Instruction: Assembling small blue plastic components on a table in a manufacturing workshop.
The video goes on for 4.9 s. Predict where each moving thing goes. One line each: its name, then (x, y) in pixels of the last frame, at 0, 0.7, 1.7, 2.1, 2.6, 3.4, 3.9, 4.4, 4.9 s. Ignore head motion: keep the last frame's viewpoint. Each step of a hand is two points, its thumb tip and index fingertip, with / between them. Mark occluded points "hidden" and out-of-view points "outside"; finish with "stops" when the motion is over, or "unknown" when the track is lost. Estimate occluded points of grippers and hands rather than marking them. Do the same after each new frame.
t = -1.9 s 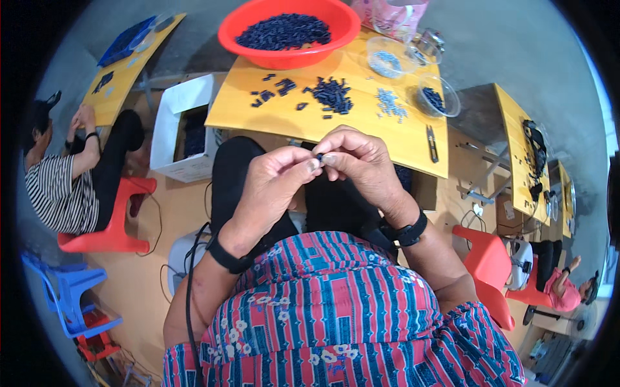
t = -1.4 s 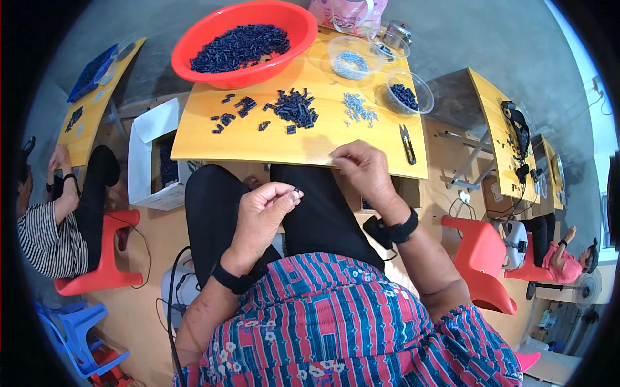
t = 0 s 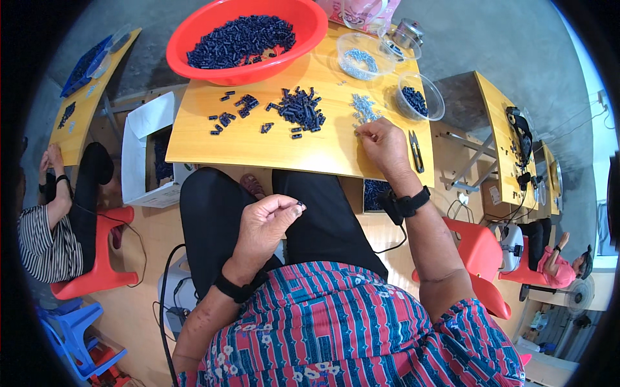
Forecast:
tiny light blue insert: hidden hidden (307, 185) (296, 192) (296, 194) hidden hidden hidden hidden
right hand: (368, 137)/(362, 131) (356, 140)/(357, 137) (316, 180)/(314, 176) (305, 183)/(302, 178) (301, 193)/(297, 186) (301, 202)/(301, 200) (302, 202)/(295, 196) (302, 205)/(295, 202) (303, 205)/(292, 196)

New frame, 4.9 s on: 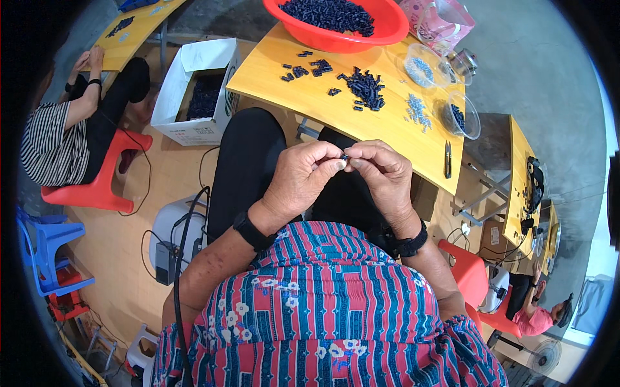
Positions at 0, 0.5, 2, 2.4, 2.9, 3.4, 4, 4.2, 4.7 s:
dark blue plastic sleeve: (344, 158) (335, 158) hidden (321, 153) (320, 170) (322, 179) stops
short dark blue plastic plug: hidden hidden hidden (340, 75) (340, 158) (330, 171) (328, 171) (329, 173) (326, 178)
right hand: (353, 164)/(348, 151) (354, 166)/(341, 155) (344, 98)/(340, 94) (359, 91)/(347, 81) (347, 160)/(336, 152) (334, 172)/(325, 164) (332, 175)/(324, 167) (333, 176)/(326, 168) (330, 180)/(324, 173)

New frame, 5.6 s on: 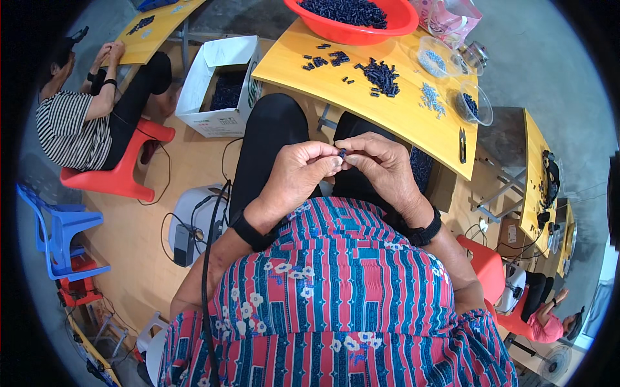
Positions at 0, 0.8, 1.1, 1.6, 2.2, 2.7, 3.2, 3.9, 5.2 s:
dark blue plastic sleeve: (341, 156) (340, 159) (343, 146) (348, 128) (353, 112) hidden hidden hidden (350, 117)
short dark blue plastic plug: (343, 152) (342, 157) hidden hidden hidden hidden hidden hidden (351, 113)
left hand: (337, 160)/(342, 158) (341, 164)/(343, 162) (346, 161)/(345, 159) (351, 124)/(350, 118) (349, 116)/(346, 112) (349, 112)/(348, 105) unknown
right hand: (348, 159)/(343, 146) (348, 158)/(344, 153) (349, 152)/(347, 152) (357, 120)/(356, 119) (359, 98)/(356, 100) (318, 99)/(315, 82) (303, 122)/(303, 90) (302, 117)/(303, 91) (353, 122)/(351, 106)

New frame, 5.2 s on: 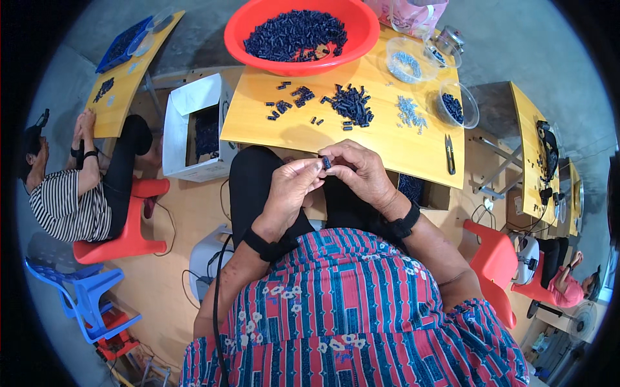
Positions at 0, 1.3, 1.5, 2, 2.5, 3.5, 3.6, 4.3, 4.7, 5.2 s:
dark blue plastic sleeve: (347, 129) (347, 129) (348, 132) (346, 142) (320, 164) hidden hidden (311, 166) (312, 168) (311, 172)
short dark blue plastic plug: (320, 122) (320, 122) (320, 122) (320, 122) (320, 122) (320, 122) (320, 122) (322, 125) (321, 133) (319, 145)
left hand: (315, 164)/(324, 163) (309, 177)/(316, 170) (311, 174)/(318, 168) (318, 178)/(325, 169) (319, 174)/(319, 160) (315, 174)/(320, 169) stops
right hand: (329, 171)/(323, 154) (359, 123)/(355, 118) (359, 136)/(356, 130) (354, 144)/(354, 139) (327, 167)/(324, 164) (320, 173)/(313, 170) (320, 173)/(313, 169) (330, 126)/(328, 124) (330, 133)/(332, 132) (332, 136)/(327, 130)

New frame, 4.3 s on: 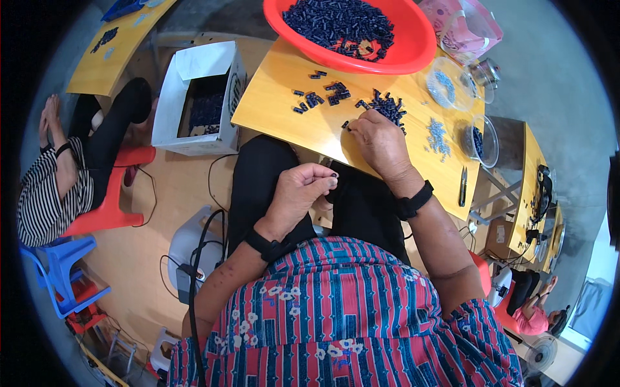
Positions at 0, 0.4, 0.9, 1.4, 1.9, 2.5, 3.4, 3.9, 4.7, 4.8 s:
dark blue plastic sleeve: (334, 175) (335, 177) (334, 181) (333, 180) (336, 182) (330, 182) (336, 186) (339, 188) (346, 190) (349, 190)
short dark blue plastic plug: (350, 129) (348, 139) (346, 153) (343, 169) (339, 175) (411, 167) hidden hidden hidden hidden
tiny light blue insert: hidden hidden hidden hidden hidden hidden hidden hidden (392, 161) (374, 173)
right hand: (357, 131)/(355, 128) (356, 140)/(358, 138) (359, 143)/(355, 135) (347, 169)/(340, 163) (345, 174)/(337, 169) (414, 158)/(406, 159) (429, 151)/(426, 152) (429, 154)/(428, 152) (394, 164)/(391, 162) (379, 175)/(378, 172)

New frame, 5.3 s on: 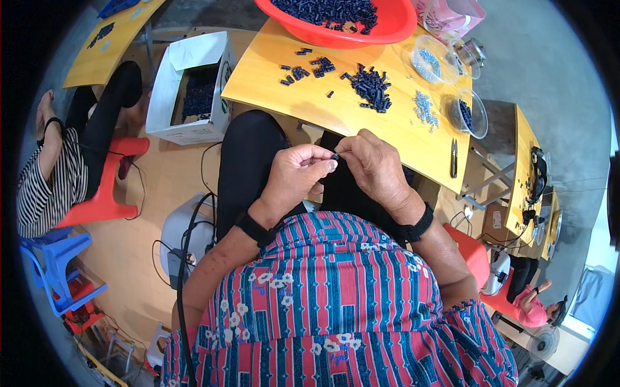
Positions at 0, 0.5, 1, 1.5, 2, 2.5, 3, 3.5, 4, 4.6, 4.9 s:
short dark blue plastic plug: hidden hidden hidden hidden hidden hidden (353, 156) (349, 157) (345, 158) (339, 158) (336, 158)
right hand: (346, 155)/(345, 151) (346, 168)/(346, 158) (340, 162)/(331, 150) (342, 166)/(328, 152) (335, 162)/(331, 152) (337, 165)/(331, 163) (348, 159)/(340, 149) (353, 150)/(342, 146) (350, 151)/(339, 149) (344, 155)/(338, 144) (340, 156)/(335, 146)

